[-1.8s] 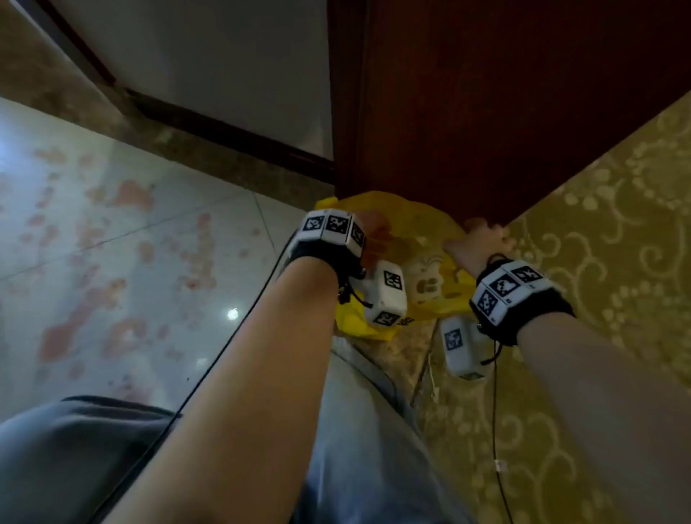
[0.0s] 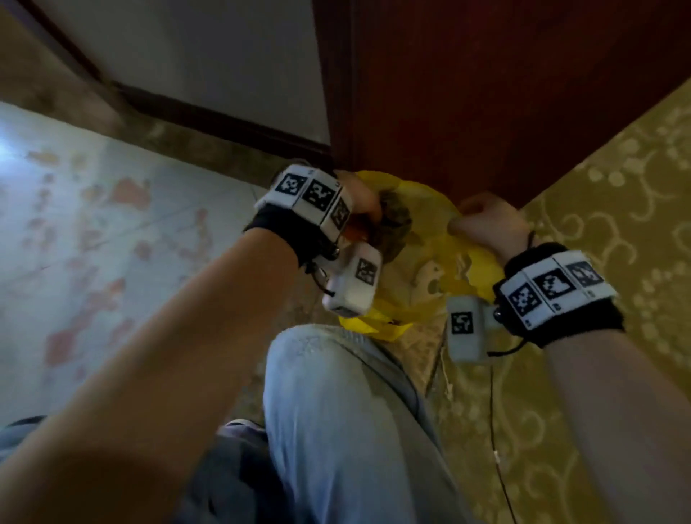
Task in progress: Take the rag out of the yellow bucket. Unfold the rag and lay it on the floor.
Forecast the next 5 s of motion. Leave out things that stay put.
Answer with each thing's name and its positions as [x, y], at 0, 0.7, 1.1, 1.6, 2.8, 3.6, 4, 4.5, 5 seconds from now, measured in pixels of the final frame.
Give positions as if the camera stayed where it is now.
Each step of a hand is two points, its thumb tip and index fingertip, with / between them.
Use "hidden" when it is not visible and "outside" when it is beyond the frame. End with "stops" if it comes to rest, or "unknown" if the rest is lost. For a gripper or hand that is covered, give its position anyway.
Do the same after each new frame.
brown striped rag: [391, 221] [94, 100] outside outside [45, 303] outside [37, 284] outside [87, 286]
left hand: [375, 223]/[375, 224] [53, 73]/[78, 94] outside outside [6, 330]/[17, 321] outside [12, 331]/[19, 315] outside [66, 285]/[71, 278]

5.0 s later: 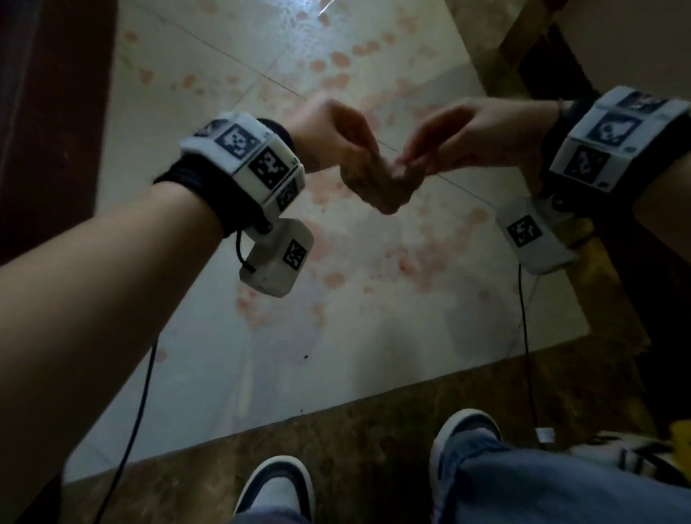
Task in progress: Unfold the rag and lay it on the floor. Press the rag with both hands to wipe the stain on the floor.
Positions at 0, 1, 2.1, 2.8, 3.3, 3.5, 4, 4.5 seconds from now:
brown striped rag: [382, 185] [397, 266] [513, 315] [520, 292] [484, 255] [480, 241] [465, 223] [431, 235]
left hand: [370, 161]/[379, 159] [382, 286]/[397, 247] [495, 337]/[513, 301] [495, 294]/[522, 280] [461, 260]/[483, 238] [457, 252]/[477, 225] [444, 240]/[458, 206] [409, 243]/[426, 218]
right hand: [428, 168]/[400, 165] [415, 286]/[401, 250] [530, 338]/[521, 307] [530, 334]/[530, 288] [492, 288]/[494, 245] [484, 278]/[490, 234] [488, 253]/[473, 212] [455, 251]/[440, 225]

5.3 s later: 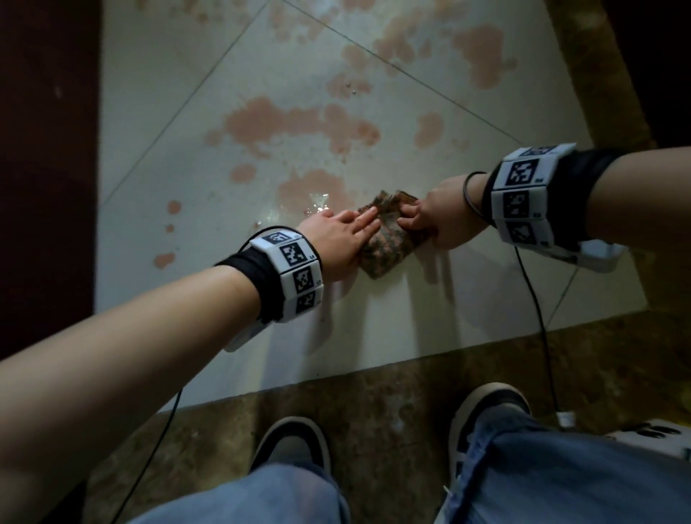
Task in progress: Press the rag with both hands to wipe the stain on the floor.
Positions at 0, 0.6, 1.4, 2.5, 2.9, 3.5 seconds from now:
brown striped rag: [388, 234] [354, 263] [327, 243] [253, 242] [223, 242] [176, 240]
left hand: [366, 248]/[385, 212] [334, 283]/[348, 238] [311, 261]/[321, 217] [228, 271]/[242, 218] [206, 277]/[205, 220] [165, 287]/[148, 233]
right hand: [426, 239]/[396, 221] [408, 255]/[363, 240] [373, 243]/[334, 223] [293, 231]/[257, 217] [263, 227]/[224, 216] [212, 219]/[186, 215]

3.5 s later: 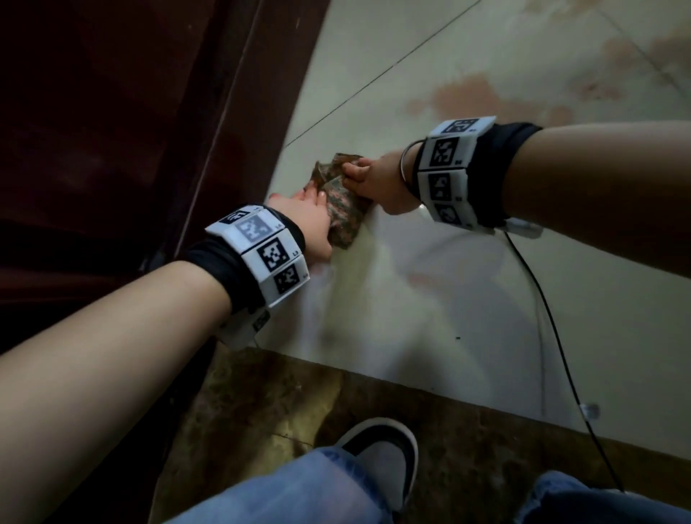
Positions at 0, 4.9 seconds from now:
brown striped rag: [341, 200] [436, 265]
left hand: [322, 243]/[319, 185] [385, 259]/[423, 234]
right hand: [382, 191]/[354, 177] [517, 290]/[457, 268]

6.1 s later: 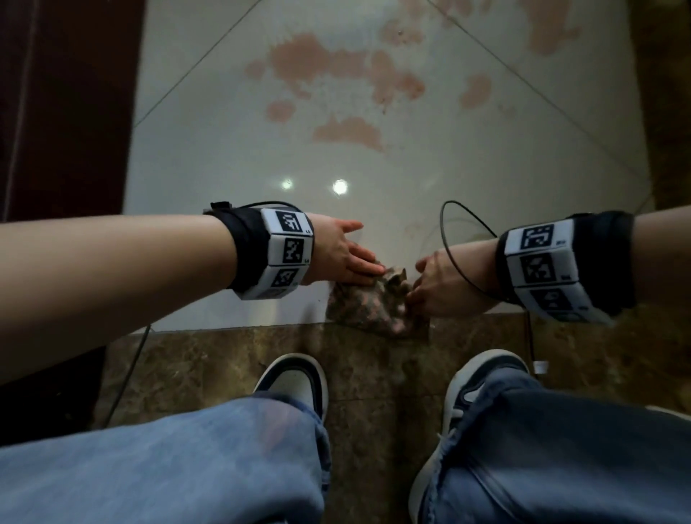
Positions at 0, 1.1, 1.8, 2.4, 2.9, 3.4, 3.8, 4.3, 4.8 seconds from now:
brown striped rag: [376, 304] [426, 249] [363, 303] [331, 281] [321, 202] [316, 178] [299, 140] [282, 107] [274, 70]
left hand: [317, 271]/[372, 279] [367, 230]/[412, 232] [290, 277]/[346, 300] [257, 247]/[317, 271] [267, 188]/[318, 163] [291, 218]/[308, 170] [290, 192]/[291, 130] [287, 167]/[271, 100] [281, 132]/[261, 64]
right hand: [436, 305]/[434, 306] [467, 226]/[449, 233] [425, 299]/[373, 313] [389, 275]/[343, 290] [386, 193]/[341, 197] [406, 248]/[376, 207] [340, 195]/[311, 137] [312, 157]/[289, 106] [301, 112]/[283, 70]

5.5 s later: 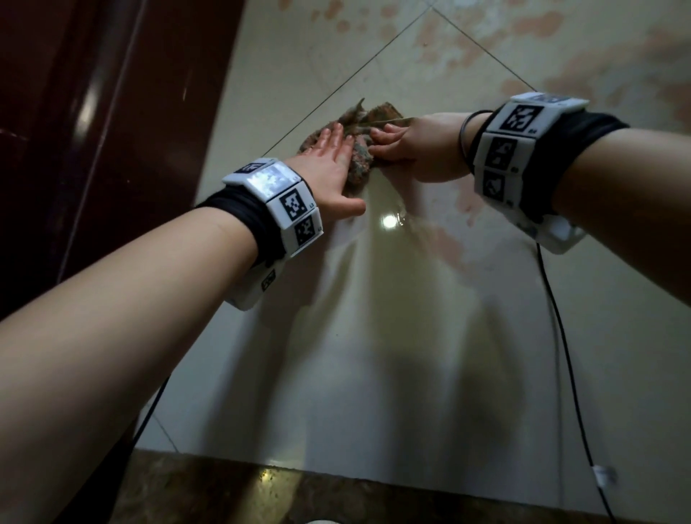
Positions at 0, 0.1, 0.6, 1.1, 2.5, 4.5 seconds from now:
brown striped rag: [358, 140] [368, 135] [413, 161] [444, 211] [499, 188] [589, 134]
left hand: [362, 205]/[345, 131] [372, 202]/[354, 127] [410, 234]/[401, 149] [431, 290]/[436, 199] [486, 256]/[488, 173] [576, 162]/[560, 147]
right hand: [396, 160]/[366, 137] [406, 158]/[376, 136] [449, 189]/[415, 169] [491, 251]/[448, 224] [526, 229]/[509, 178] [619, 161]/[595, 130]

